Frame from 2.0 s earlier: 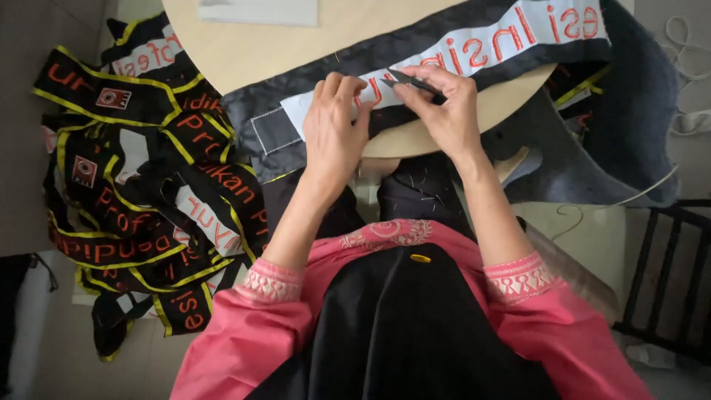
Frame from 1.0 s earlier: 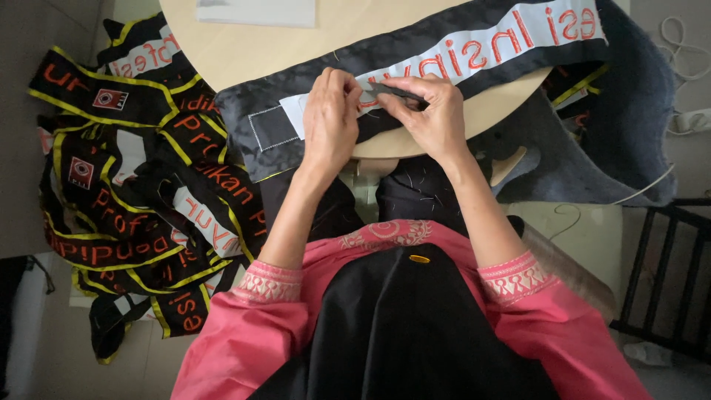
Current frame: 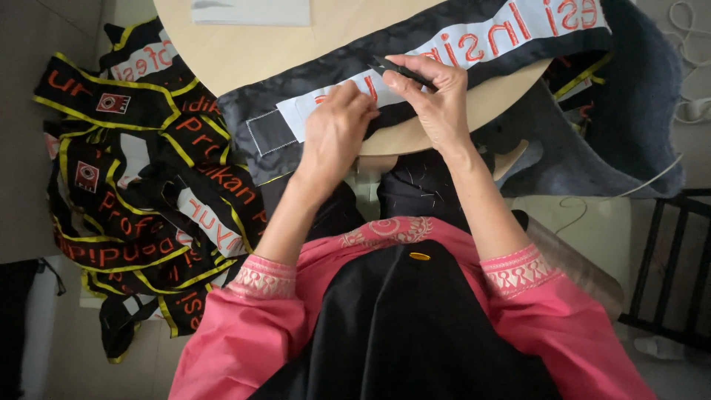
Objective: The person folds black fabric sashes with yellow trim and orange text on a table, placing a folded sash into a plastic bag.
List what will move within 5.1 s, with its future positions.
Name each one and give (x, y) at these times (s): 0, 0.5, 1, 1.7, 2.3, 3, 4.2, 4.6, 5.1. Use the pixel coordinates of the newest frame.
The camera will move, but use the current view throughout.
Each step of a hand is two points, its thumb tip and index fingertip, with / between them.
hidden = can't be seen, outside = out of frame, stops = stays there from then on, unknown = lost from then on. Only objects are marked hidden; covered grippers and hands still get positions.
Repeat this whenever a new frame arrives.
black sash with yellow trim and orange text: (472, 47) (476, 41) (462, 48) (463, 51) (460, 51) (445, 57) (434, 67) (420, 66) (493, 48)
small black thread snips: (404, 73) (422, 71) (406, 84) (398, 94) (396, 95) (391, 100) (490, 37) (498, 33) (428, 57)
left hand: (373, 109)/(368, 112) (479, 179)/(472, 183) (350, 103)/(350, 106) (353, 110)/(349, 111) (352, 105)/(344, 104) (345, 98)/(342, 105) (307, 122)/(265, 77) (228, 112)/(187, 85) (368, 108)/(379, 91)
right hand: (385, 78)/(386, 62) (400, 78)/(398, 63) (385, 95)/(382, 79) (376, 107)/(377, 87) (374, 108)/(375, 88) (359, 107)/(357, 94) (461, 29)/(464, 17) (464, 25)/(471, 13) (410, 59)/(410, 36)

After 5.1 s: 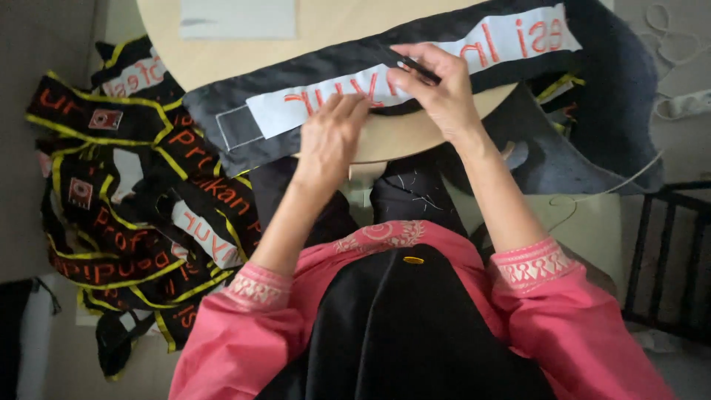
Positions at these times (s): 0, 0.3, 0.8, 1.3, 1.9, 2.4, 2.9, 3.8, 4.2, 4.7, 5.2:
black sash with yellow trim and orange text: (472, 58) (437, 101) (399, 75) (406, 159) (408, 141) (381, 76) (412, 40) outside (237, 52) (255, 59) (269, 100)
small black thread snips: (414, 67) (413, 56) (412, 38) (410, 19) (410, 19) (410, 19) (410, 19) hidden hidden hidden outside
left hand: (356, 118)/(366, 102) (309, 102)/(313, 98) (244, 101)/(252, 96) (324, 142)/(312, 142) (280, 107)/(288, 135) (219, 89)/(225, 99) (234, 102)/(227, 99) (391, 44)/(354, 74) (90, 67)/(88, 70) (330, 67)/(340, 14) (391, 30)/outside

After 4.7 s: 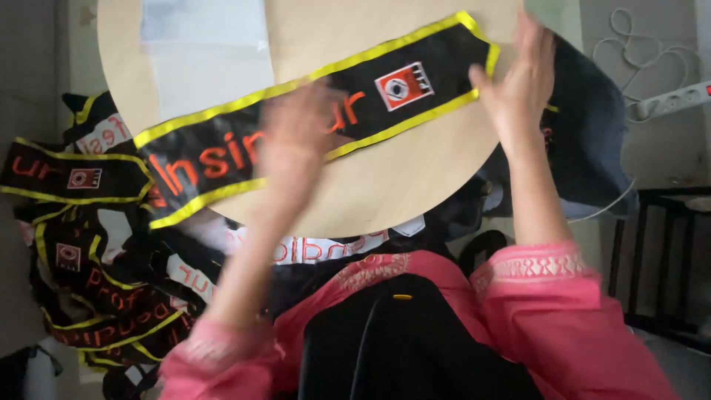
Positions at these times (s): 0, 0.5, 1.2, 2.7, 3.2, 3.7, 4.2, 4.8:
black sash with yellow trim and orange text: (239, 153) (257, 183) (250, 173) (257, 175) stops
small black thread snips: hidden outside (387, 15) (376, 36) (375, 37) (374, 37) (375, 36) (381, 40)
left hand: (314, 145)/(319, 99) (370, 101)/(349, 54) (332, 11)/(326, 13) (343, 27)/(338, 25) (343, 19)/(345, 18) (342, 20)/(343, 18) (343, 19)/(329, 32) (346, 18)/(348, 19)
right hand: (470, 52)/(513, 16) outside (368, 14)/outside (361, 39)/(366, 11) (363, 43)/(369, 12) (362, 41)/(368, 10) (362, 39)/(368, 11) (368, 38)/(368, 13)

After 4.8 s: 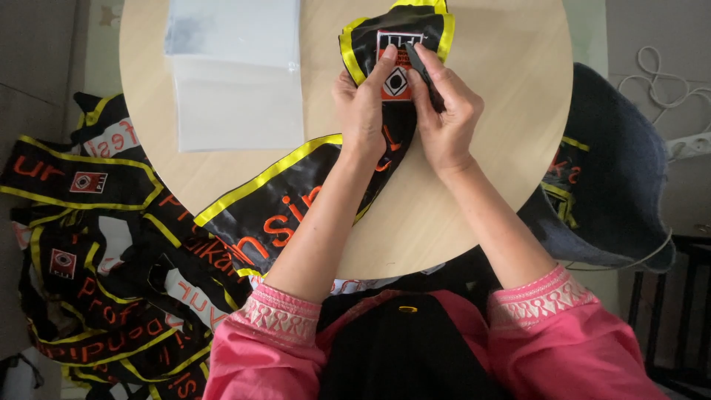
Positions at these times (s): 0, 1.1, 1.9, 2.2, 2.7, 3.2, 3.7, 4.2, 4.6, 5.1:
small black thread snips: (423, 73) (420, 74) (422, 65) (422, 65) (423, 66) (422, 65) (425, 66) (426, 65) (439, 70) (424, 69)
left hand: (392, 51)/(393, 51) (394, 48)/(396, 54) (398, 51)/(400, 60) (399, 52)/(400, 60) (397, 50)/(400, 60) (397, 51)/(399, 62) (400, 52)/(402, 65) (404, 53)/(406, 59) stops
right hand: (414, 74)/(419, 49) (405, 76)/(419, 63) (412, 73)/(428, 60) (411, 72)/(429, 61) (411, 73)/(429, 63) (411, 73)/(428, 63) (414, 71)/(430, 62) (415, 71)/(431, 61) (422, 69)/(441, 60) (410, 75)/(428, 66)

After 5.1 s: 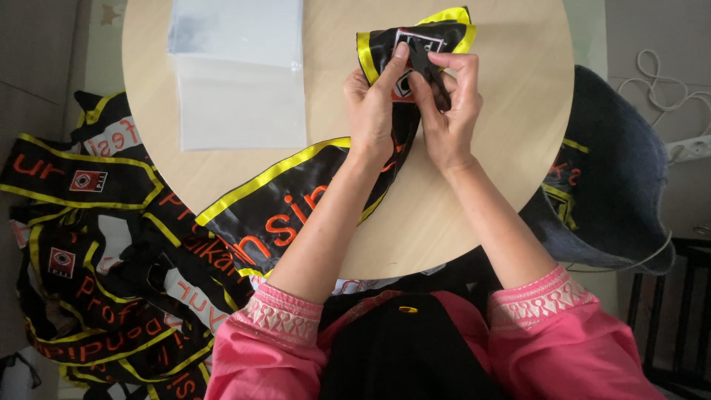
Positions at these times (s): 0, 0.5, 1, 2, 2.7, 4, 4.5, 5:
small black thread snips: (428, 70) (432, 70) (426, 74) (430, 71) (437, 71) (425, 74) (429, 73) (460, 77)
right hand: (414, 76)/(432, 67) (417, 74)/(436, 65) (412, 79)/(429, 69) (416, 77)/(432, 67) (425, 72)/(440, 65) (413, 80)/(430, 72) (424, 75)/(441, 67) (435, 68)/(454, 59)

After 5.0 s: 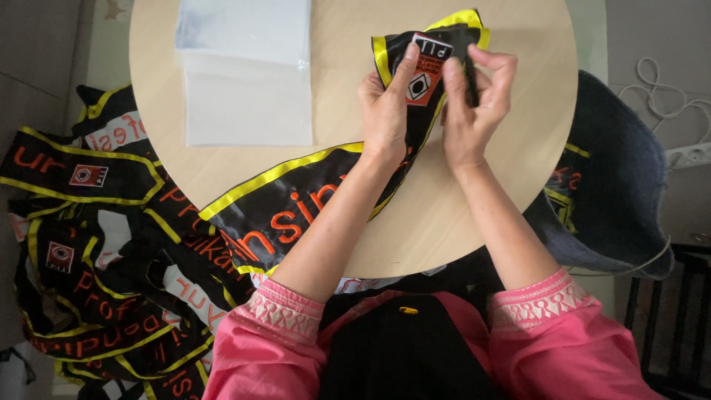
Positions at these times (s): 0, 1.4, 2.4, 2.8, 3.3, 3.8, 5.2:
black sash with yellow trim and orange text: (284, 211) (286, 209) (282, 210) (282, 206) (269, 209) stops
small black thread snips: (469, 78) (465, 82) (506, 38) (478, 64) (443, 86) (436, 86) (435, 83)
left hand: (415, 49)/(425, 58) (395, 42)/(402, 57) (397, 41)/(405, 51) (428, 76)/(423, 73) (411, 84)/(396, 54) (403, 77)/(408, 62) (394, 61)/(408, 52)
right hand: (445, 69)/(464, 60) (447, 68)/(461, 62) (486, 55)/(495, 51) (452, 58)/(475, 40) (424, 93)/(438, 73) (416, 90)/(429, 72) (419, 87)/(430, 71)

